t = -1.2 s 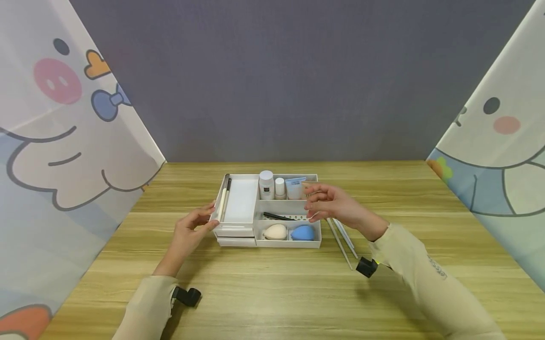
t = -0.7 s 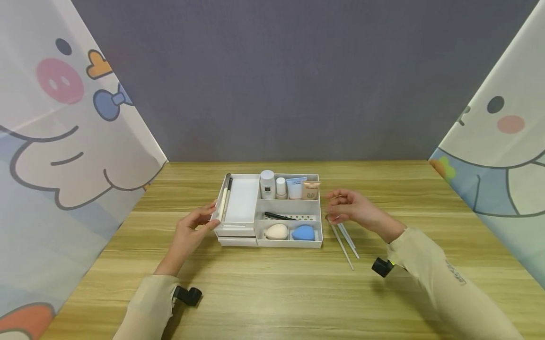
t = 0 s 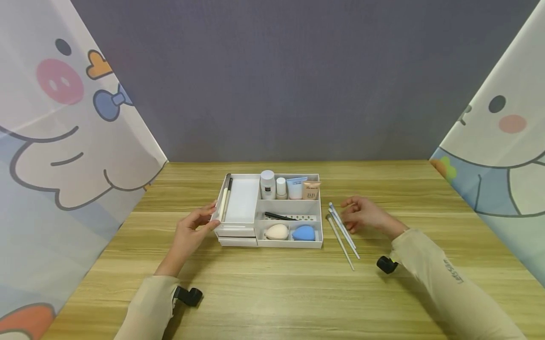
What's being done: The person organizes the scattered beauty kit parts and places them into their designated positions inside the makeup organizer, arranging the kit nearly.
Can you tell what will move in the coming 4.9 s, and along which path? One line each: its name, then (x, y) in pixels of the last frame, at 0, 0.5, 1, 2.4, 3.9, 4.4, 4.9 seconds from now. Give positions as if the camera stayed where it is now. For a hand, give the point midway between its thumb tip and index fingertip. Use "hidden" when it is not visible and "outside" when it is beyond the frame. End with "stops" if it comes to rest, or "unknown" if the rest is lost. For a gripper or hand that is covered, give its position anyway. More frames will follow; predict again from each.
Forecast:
slim lavender makeup brush: (343, 226) (343, 226) (346, 225) (350, 220) (332, 210) (318, 207) (303, 207)
right hand: (344, 216) (342, 220) (343, 220) (344, 212) (332, 199) (318, 195) (301, 194)

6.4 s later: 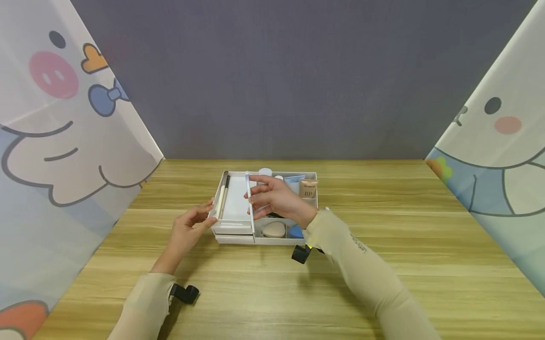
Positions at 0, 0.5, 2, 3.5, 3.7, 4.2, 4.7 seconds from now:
slim lavender makeup brush: (250, 202) (242, 193) (226, 198) stops
right hand: (246, 188) (239, 180) (234, 182) (256, 187) (265, 188) (287, 192) (310, 195)

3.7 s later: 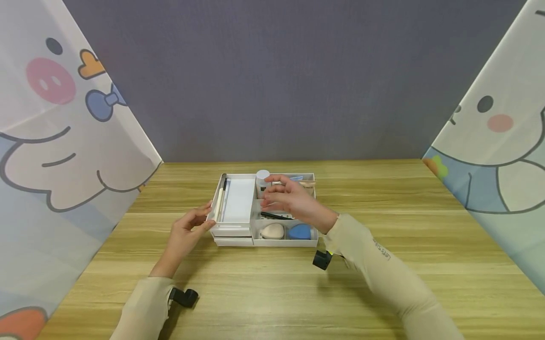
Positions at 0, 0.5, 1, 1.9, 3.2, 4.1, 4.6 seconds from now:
right hand: (263, 190) (285, 193) (308, 195) (335, 214) (340, 234) (339, 234) (337, 222)

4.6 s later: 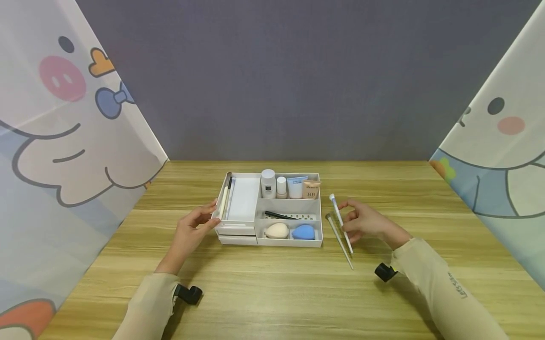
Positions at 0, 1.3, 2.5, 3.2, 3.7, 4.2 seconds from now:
pale blue makeup brush with white bristles: (342, 224) (320, 214) (285, 216) (264, 210) (250, 199) (245, 189)
right hand: (342, 223) (320, 213) (283, 212) (261, 202) (248, 194) (242, 184)

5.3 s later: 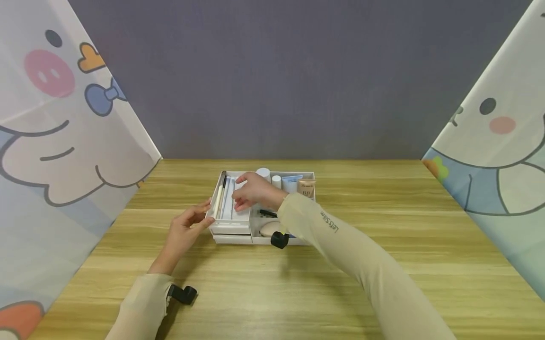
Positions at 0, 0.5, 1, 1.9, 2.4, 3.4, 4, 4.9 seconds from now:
right hand: (230, 191) (229, 192) (234, 188) (269, 198) (294, 202) (332, 219) (334, 227) (331, 236)

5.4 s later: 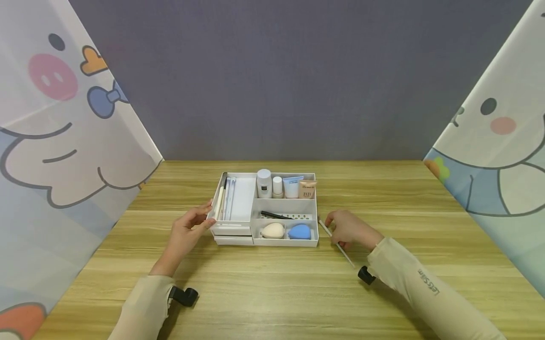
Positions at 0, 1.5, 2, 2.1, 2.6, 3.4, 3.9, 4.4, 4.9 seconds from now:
cream makeup brush with brown bristles: (336, 243) (342, 235) (340, 232) (340, 231) (336, 227) (329, 220) (314, 215) (296, 212) (278, 206)
right hand: (332, 239) (339, 228) (338, 221) (337, 221) (335, 217) (330, 211) (314, 206) (296, 202) (278, 195)

